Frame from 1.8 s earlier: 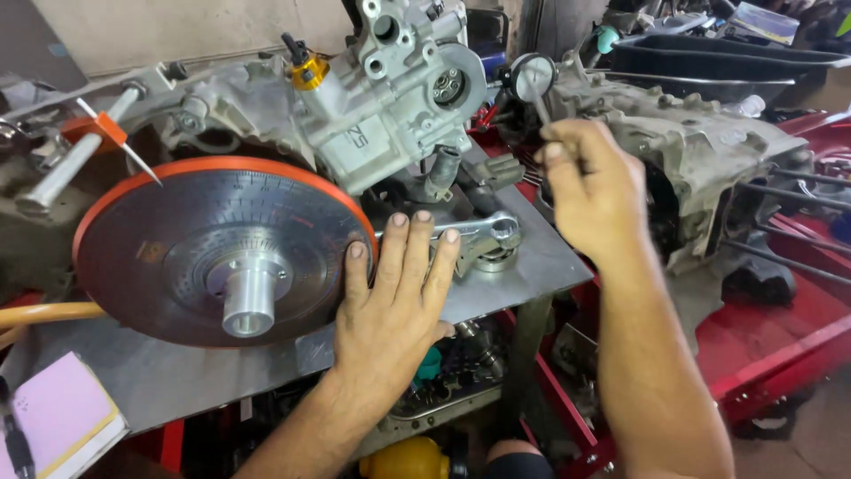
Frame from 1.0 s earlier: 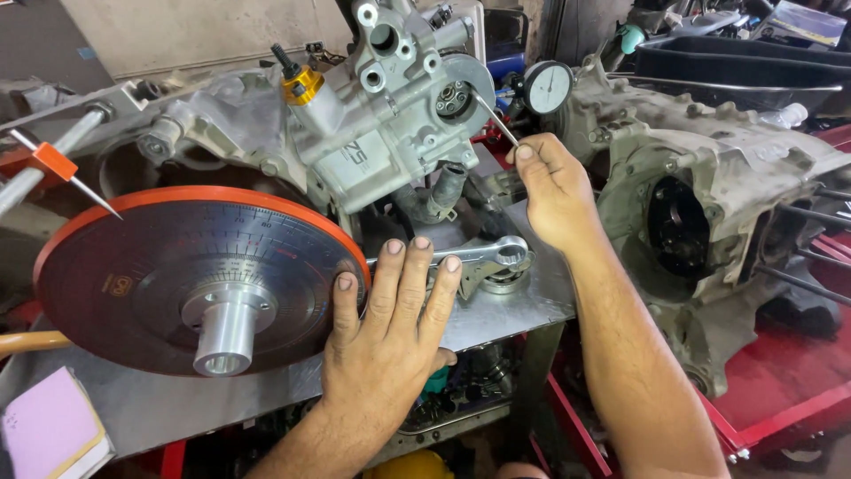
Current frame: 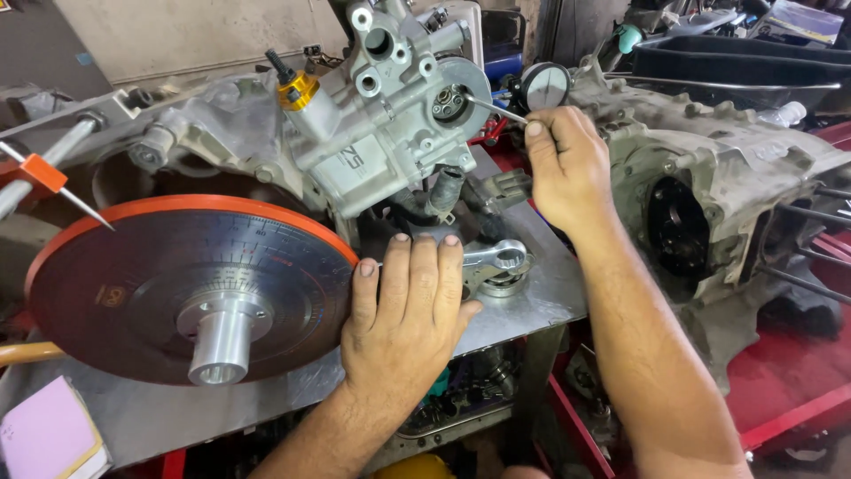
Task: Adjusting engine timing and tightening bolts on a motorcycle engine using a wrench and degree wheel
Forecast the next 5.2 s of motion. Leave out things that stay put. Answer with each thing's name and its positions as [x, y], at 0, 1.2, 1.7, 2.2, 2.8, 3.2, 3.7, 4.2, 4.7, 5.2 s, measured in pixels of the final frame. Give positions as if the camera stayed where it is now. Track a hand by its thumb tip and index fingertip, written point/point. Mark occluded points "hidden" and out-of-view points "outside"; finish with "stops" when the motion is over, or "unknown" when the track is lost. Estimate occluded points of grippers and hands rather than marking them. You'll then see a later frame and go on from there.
silver hex key: [500, 112] [488, 103] [489, 104] [490, 105] [476, 108] [483, 104] [498, 100] [504, 99] stops
chrome combination wrench: [476, 257] [502, 251] [501, 254] [502, 253] [489, 268] [485, 271] [483, 272] [478, 280] stops
left hand: [485, 297]/[449, 239] [502, 266]/[473, 240] [503, 268]/[472, 242] [501, 269]/[476, 242] [461, 275]/[458, 250] [455, 278]/[454, 250] [455, 272]/[454, 252] [457, 278]/[449, 251] [467, 281]/[454, 253] [470, 282]/[454, 256]
right hand: [535, 127]/[530, 129] [504, 112]/[505, 92] [507, 112]/[505, 94] [510, 112]/[506, 94] [496, 112]/[492, 102] [501, 115]/[498, 107] [509, 114]/[507, 122] [513, 114]/[512, 118] stops

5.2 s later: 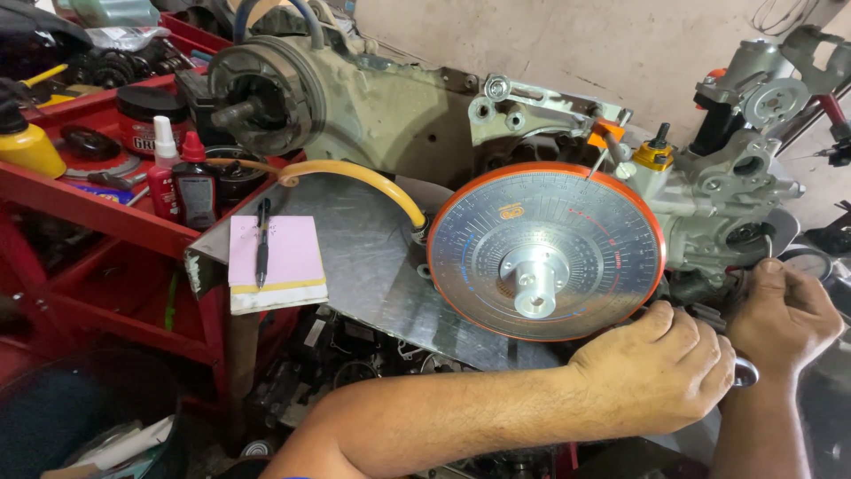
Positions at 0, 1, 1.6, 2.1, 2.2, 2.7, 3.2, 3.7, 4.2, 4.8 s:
silver hex key: [769, 246] [752, 257] [774, 257] [774, 258] [774, 258] [779, 260] stops
chrome combination wrench: [739, 371] [775, 383] [666, 328] [770, 385] [769, 383] [766, 381] [778, 391] [735, 388] [721, 388] [718, 388]
left hand: [734, 368]/[720, 338] [740, 395]/[754, 361] [753, 383]/[776, 367] [740, 376]/[752, 354] [736, 375]/[747, 352] [734, 371]/[746, 352] [748, 388]/[757, 359] [701, 377]/[719, 351] [691, 376]/[704, 350] [689, 371]/[697, 351]
right hand: [768, 261]/[761, 264] [760, 273]/[752, 273] [784, 276]/[771, 271] [787, 278]/[774, 272] [787, 279]/[775, 273] [792, 279]/[779, 275] [778, 278]/[770, 279] stops

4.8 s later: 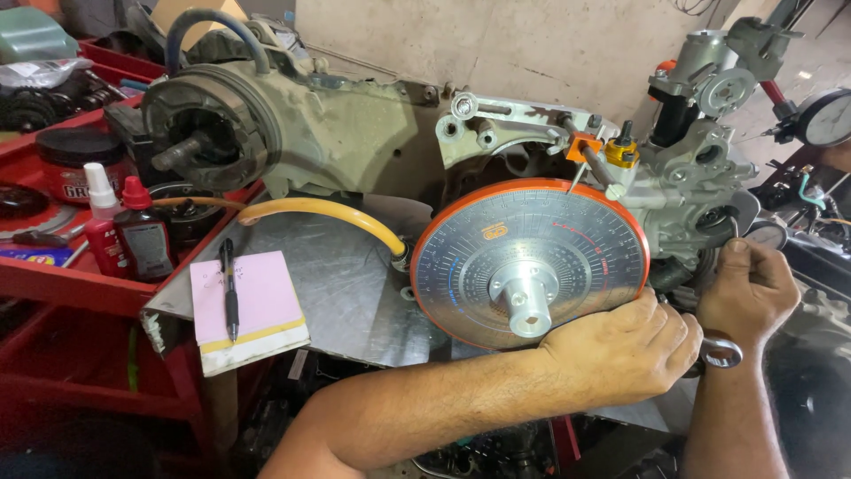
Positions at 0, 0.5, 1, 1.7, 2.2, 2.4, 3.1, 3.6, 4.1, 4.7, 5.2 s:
silver hex key: [735, 228] [750, 230] [709, 247] [702, 245] [706, 246] [715, 249] [725, 236] [736, 233] [725, 234] stops
chrome combination wrench: [707, 349] [705, 346] [739, 340] [743, 345] [747, 345] [744, 344] [749, 344] [746, 347] stops
left hand: [680, 337]/[684, 317] [669, 347]/[687, 320] [714, 343]/[720, 317] [719, 339]/[724, 322] stops
right hand: [737, 242]/[731, 242] [753, 247]/[743, 249] [713, 268]/[702, 262] [711, 265]/[699, 271] [715, 266]/[703, 266] [723, 268]/[708, 265] [733, 254]/[718, 265] [745, 252]/[734, 269] [724, 251]/[721, 281] [732, 250]/[735, 276] [751, 244]/[744, 269]

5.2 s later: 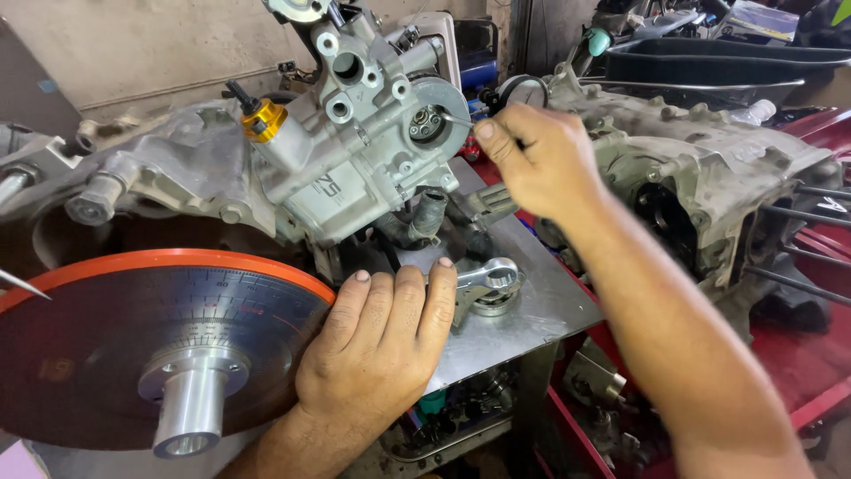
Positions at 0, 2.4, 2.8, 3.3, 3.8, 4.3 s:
left hand: [447, 288]/[443, 264] [439, 267]/[446, 258] [443, 269]/[444, 261] stops
right hand: [480, 127]/[499, 153] [486, 110]/[489, 149] [463, 146]/[465, 139] [461, 144]/[457, 136] stops

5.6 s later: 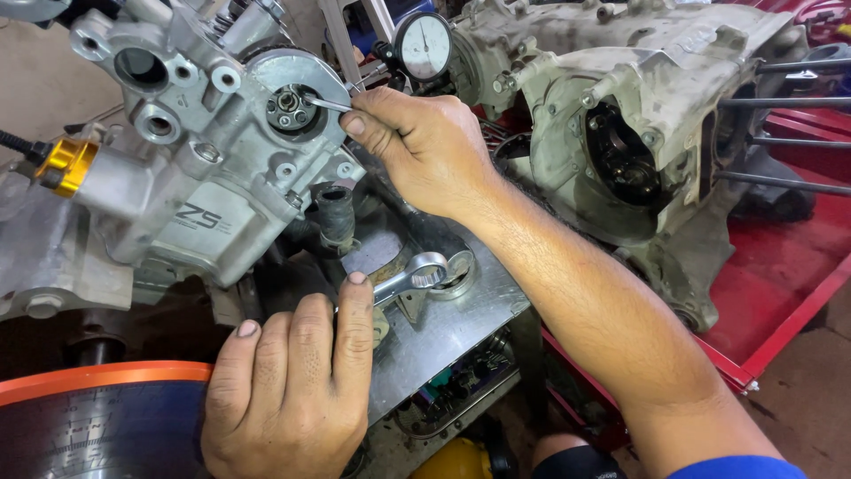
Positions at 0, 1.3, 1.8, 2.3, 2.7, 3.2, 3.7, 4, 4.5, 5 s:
silver hex key: [330, 105] [321, 111] [324, 107] [328, 108] [323, 107] [342, 102] [366, 82] [361, 92] [367, 99] [378, 91]
chrome combination wrench: [386, 289] [376, 291] [369, 291] [370, 292] [369, 292] [348, 323] stops
orange-rimmed degree wheel: [93, 428] [93, 428] [93, 428] [93, 428] [93, 428] [93, 428] [93, 428] [93, 428] [97, 463] outside
left hand: [352, 293]/[355, 277] [360, 295]/[354, 274] [361, 290]/[347, 274] [360, 287]/[347, 273] [364, 303]/[347, 270] [361, 459]/[357, 425] outside outside outside outside
right hand: [347, 121]/[346, 105] [349, 126]/[341, 107] [356, 124]/[347, 116] [358, 121]/[349, 115] [355, 120]/[347, 112] [362, 120]/[372, 124] [381, 106]/[390, 130] [373, 111]/[385, 150] [374, 117]/[386, 146] [386, 110]/[399, 140]

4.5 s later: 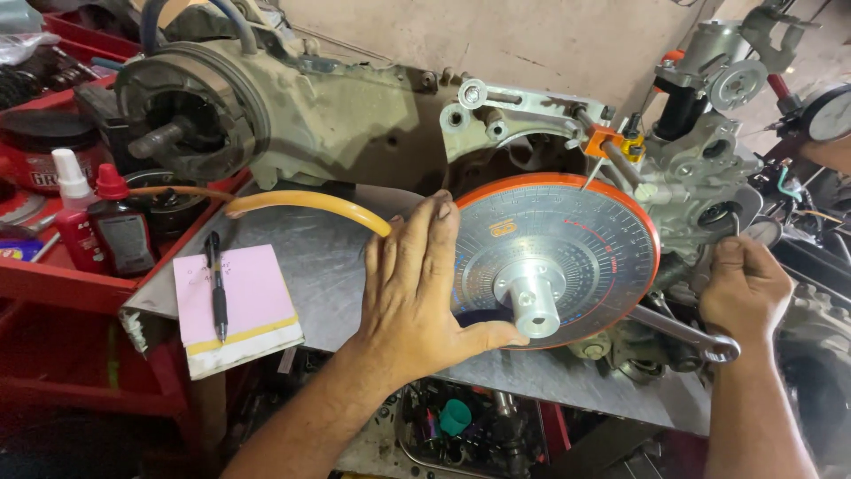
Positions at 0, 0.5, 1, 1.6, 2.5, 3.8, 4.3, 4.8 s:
chrome combination wrench: [669, 326] [669, 326] [669, 326] [669, 326] [693, 324] hidden hidden hidden
left hand: [526, 337]/[446, 206] [525, 338]/[448, 209] [522, 346]/[450, 251] [784, 392]/[788, 361] [719, 363]/[719, 326] outside unknown
right hand: [727, 235]/[713, 254] [729, 238]/[714, 257] [730, 237]/[717, 253] [728, 236]/[717, 233] [744, 242]/[729, 234] outside unknown

